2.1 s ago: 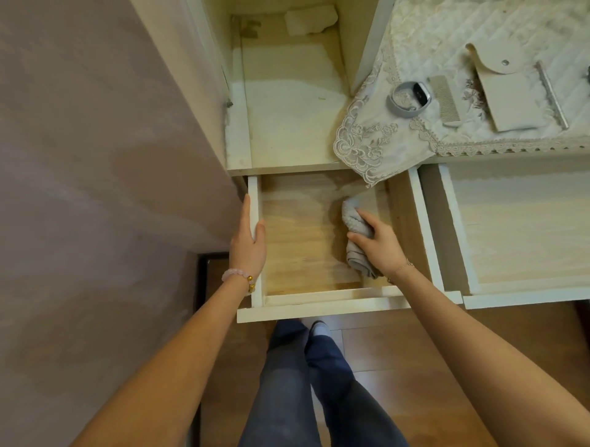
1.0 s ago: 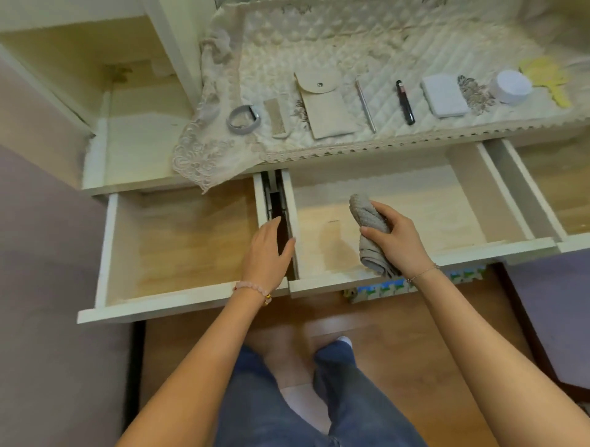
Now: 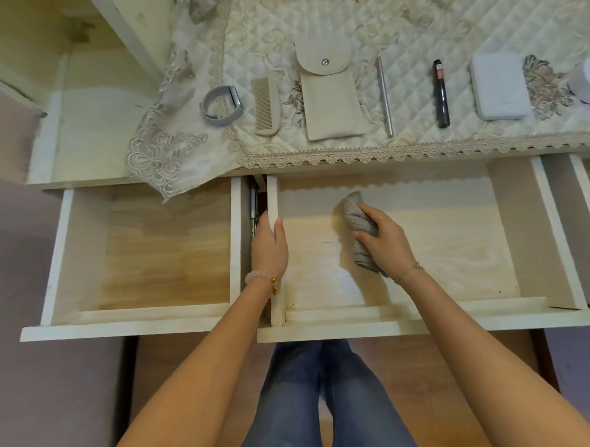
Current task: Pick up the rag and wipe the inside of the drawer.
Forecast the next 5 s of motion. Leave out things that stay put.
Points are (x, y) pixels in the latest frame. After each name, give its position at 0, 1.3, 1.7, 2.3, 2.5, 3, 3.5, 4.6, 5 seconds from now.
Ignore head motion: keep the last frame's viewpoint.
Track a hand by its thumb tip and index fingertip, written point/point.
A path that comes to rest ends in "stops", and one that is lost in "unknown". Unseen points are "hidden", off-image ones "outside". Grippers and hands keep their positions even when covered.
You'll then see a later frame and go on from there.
gray cleaning rag: (362, 231) (295, 214) (310, 212) (426, 206) (470, 207) (448, 222) (321, 228) (433, 251) (483, 263)
left hand: (276, 218)/(265, 207) (278, 232)/(276, 220) (278, 234)/(277, 225) (279, 234)/(269, 220) (279, 234)/(271, 220) (280, 235)/(270, 220) (279, 234)/(272, 220) (279, 235)/(266, 218) (279, 246)/(264, 227)
right hand: (357, 232)/(358, 204) (290, 222)/(284, 201) (309, 219)/(303, 199) (423, 206)/(424, 187) (470, 204)/(475, 187) (441, 225)/(445, 205) (315, 246)/(312, 225) (432, 256)/(428, 232) (476, 266)/(475, 239)

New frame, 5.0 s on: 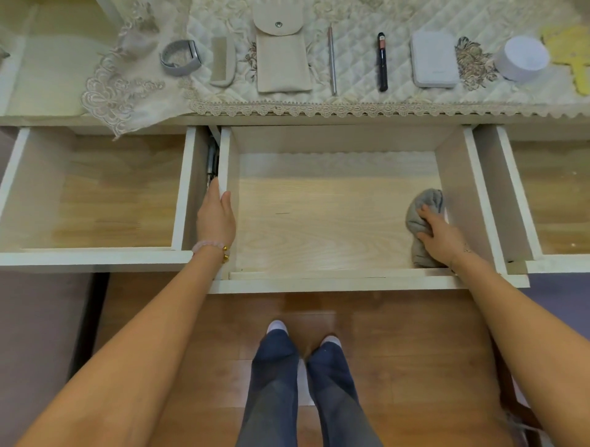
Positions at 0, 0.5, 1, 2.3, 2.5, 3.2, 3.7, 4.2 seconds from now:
gray cleaning rag: (423, 227) (290, 233) (259, 253) (313, 202) (281, 207) (308, 212) (415, 239) outside
left hand: (226, 191)/(215, 176) (226, 190)/(215, 174) (225, 190)/(217, 173) (227, 191)/(218, 177) (226, 189)/(216, 174) (226, 190)/(218, 176) (283, 217)/(273, 190) (527, 256)/(483, 225)
right hand: (417, 229)/(418, 206) (297, 247)/(282, 232) (276, 259)/(257, 259) (312, 206)/(300, 197) (282, 215)/(270, 204) (304, 204)/(308, 189) (417, 220)/(419, 198) outside

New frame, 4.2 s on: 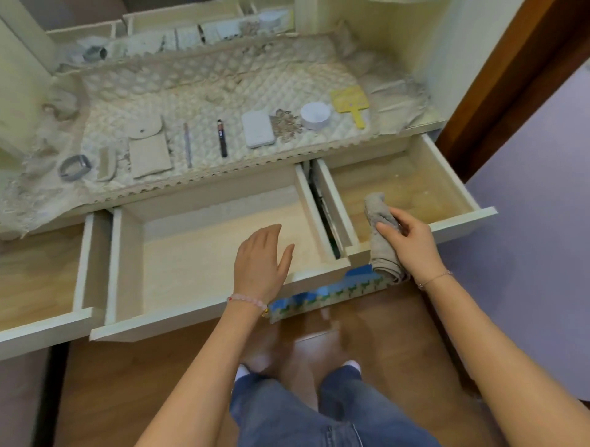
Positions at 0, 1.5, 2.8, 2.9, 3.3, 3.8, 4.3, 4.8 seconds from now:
gray cleaning rag: (382, 237) (391, 176) (332, 180) (332, 181) (384, 171) (402, 180) (345, 210) (396, 206)
left hand: (291, 244)/(279, 231) (333, 182)/(321, 178) (334, 182)/(326, 175) stops
right hand: (377, 224)/(379, 207) (388, 174)/(385, 162) (334, 193)/(325, 181) (333, 192)/(325, 179) (385, 175)/(381, 164) (399, 183)/(399, 170) (346, 217)/(335, 206) (402, 211)/(385, 200)

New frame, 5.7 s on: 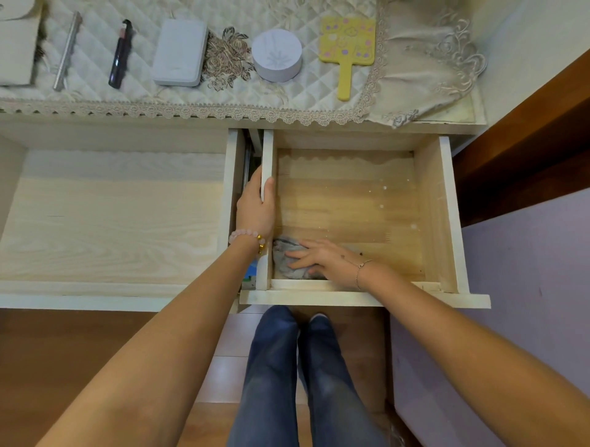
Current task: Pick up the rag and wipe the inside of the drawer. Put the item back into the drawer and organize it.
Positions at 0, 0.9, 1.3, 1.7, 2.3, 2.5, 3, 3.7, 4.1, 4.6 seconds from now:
gray cleaning rag: (292, 259) (369, 211) (372, 216) (388, 223) (264, 271) (119, 353) hidden hidden hidden hidden
left hand: (269, 177)/(267, 163) (268, 177)/(267, 162) (270, 177)/(267, 167) (258, 211)/(249, 185) (94, 338)/(72, 293) outside unknown
right hand: (308, 268)/(289, 260) (372, 209)/(367, 189) (372, 225)/(366, 200) (377, 211)/(381, 185) (241, 259)/(238, 206) (76, 342)/(56, 285) unknown

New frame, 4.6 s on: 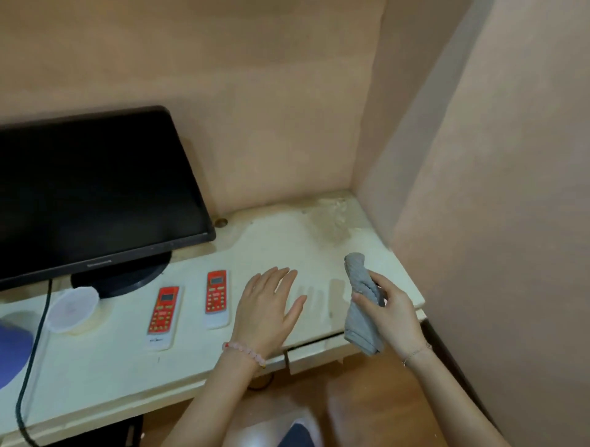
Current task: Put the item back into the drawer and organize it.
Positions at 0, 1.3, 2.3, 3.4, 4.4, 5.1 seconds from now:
gray cleaning rag: (363, 303) (289, 293) (289, 282) (290, 298) stops
left hand: (302, 295)/(293, 279) (267, 285)/(257, 279) (255, 267)/(245, 259) (257, 291)/(251, 275) (331, 244)/(322, 224) outside
right hand: (353, 293)/(355, 274) (309, 282)/(309, 278) (318, 270)/(318, 250) (323, 283)/(329, 266) (411, 260)/(425, 232) outside

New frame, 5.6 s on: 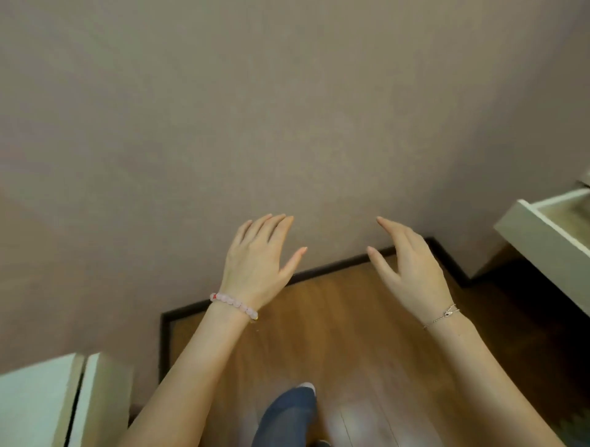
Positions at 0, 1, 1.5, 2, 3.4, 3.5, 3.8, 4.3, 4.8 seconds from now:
left hand: (302, 244)/(288, 220) (521, 269)/(526, 254) outside outside outside outside outside outside outside
right hand: (369, 247)/(378, 216) (576, 324)/outside outside outside outside outside outside outside outside

